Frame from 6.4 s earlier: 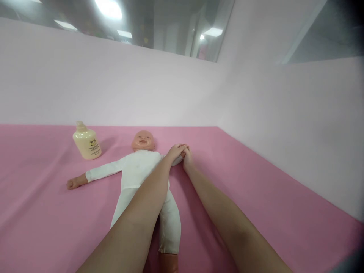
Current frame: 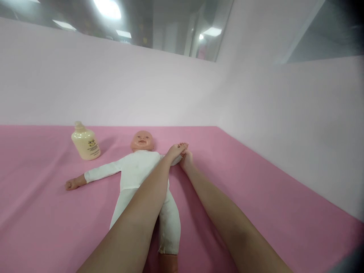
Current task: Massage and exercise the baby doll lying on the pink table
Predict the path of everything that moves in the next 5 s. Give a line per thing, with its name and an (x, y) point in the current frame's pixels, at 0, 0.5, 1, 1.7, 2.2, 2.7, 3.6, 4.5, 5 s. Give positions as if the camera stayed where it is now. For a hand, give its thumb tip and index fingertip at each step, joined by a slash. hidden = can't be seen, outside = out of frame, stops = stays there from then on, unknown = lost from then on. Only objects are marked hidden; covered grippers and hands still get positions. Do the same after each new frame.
left hand: (188, 143)/(187, 151) (191, 147)/(188, 151) (182, 139)/(183, 148) (182, 138)/(186, 146) (191, 146)/(191, 152) (186, 142)/(185, 144) (187, 142)/(189, 145) (176, 138)/(180, 142) (186, 142)/(186, 147)
right hand: (182, 149)/(182, 144) (188, 143)/(183, 145) (185, 144)/(181, 143) (182, 146)/(182, 143) (188, 144)/(185, 146) (184, 143)/(179, 142) (184, 144)/(180, 143) (179, 145)/(179, 140) (185, 145)/(180, 142)

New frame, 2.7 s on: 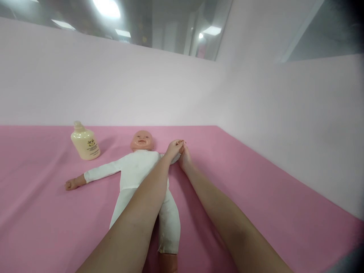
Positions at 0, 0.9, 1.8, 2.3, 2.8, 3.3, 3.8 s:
left hand: (186, 141)/(185, 144) (187, 142)/(189, 144) (175, 137)/(180, 141) (186, 142)/(185, 147) (177, 137)/(181, 142) unknown

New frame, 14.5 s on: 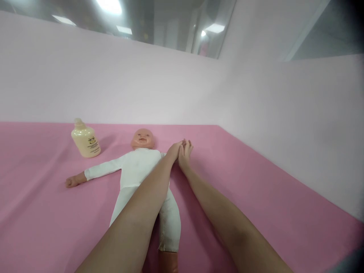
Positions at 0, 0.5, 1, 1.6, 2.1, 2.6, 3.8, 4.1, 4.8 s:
baby doll in white outfit: (141, 179) (141, 179) (141, 179) (142, 178) (142, 177) (142, 176) (147, 174) stops
left hand: (188, 146)/(190, 144) (187, 148)/(192, 146) (186, 155)/(194, 149) (186, 156)/(190, 146) (186, 156)/(187, 145) (187, 157)/(187, 145) (160, 157)/(164, 152) (134, 165)/(138, 156) (112, 184)/(112, 173)
right hand: (182, 146)/(184, 139) (186, 148)/(188, 142) (189, 149)/(190, 144) (191, 147)/(191, 145) (190, 148)/(191, 145) (191, 148)/(191, 145) (192, 148)/(192, 145) (192, 149)/(191, 146) (181, 147)/(177, 140)

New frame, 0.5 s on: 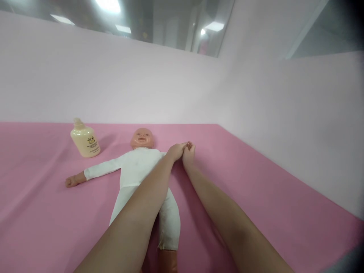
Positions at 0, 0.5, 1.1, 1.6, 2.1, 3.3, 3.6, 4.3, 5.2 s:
baby doll in white outfit: (140, 178) (141, 178) (141, 177) (142, 176) (142, 175) (147, 174) (147, 172) (145, 172) (142, 172)
left hand: (187, 147)/(191, 145) (186, 154)/(194, 148) (186, 155)/(190, 145) (186, 155)/(187, 144) (187, 156)/(187, 144) (160, 156)/(164, 152) (134, 164)/(138, 156) (111, 183)/(112, 172) (96, 171)/(94, 158)
right hand: (186, 147)/(188, 141) (189, 148)/(190, 143) (190, 147)/(191, 144) (190, 147)/(190, 144) (190, 147)/(191, 144) (192, 147)/(191, 144) (192, 148)/(191, 145) (180, 146)/(177, 139) (88, 166)/(85, 158)

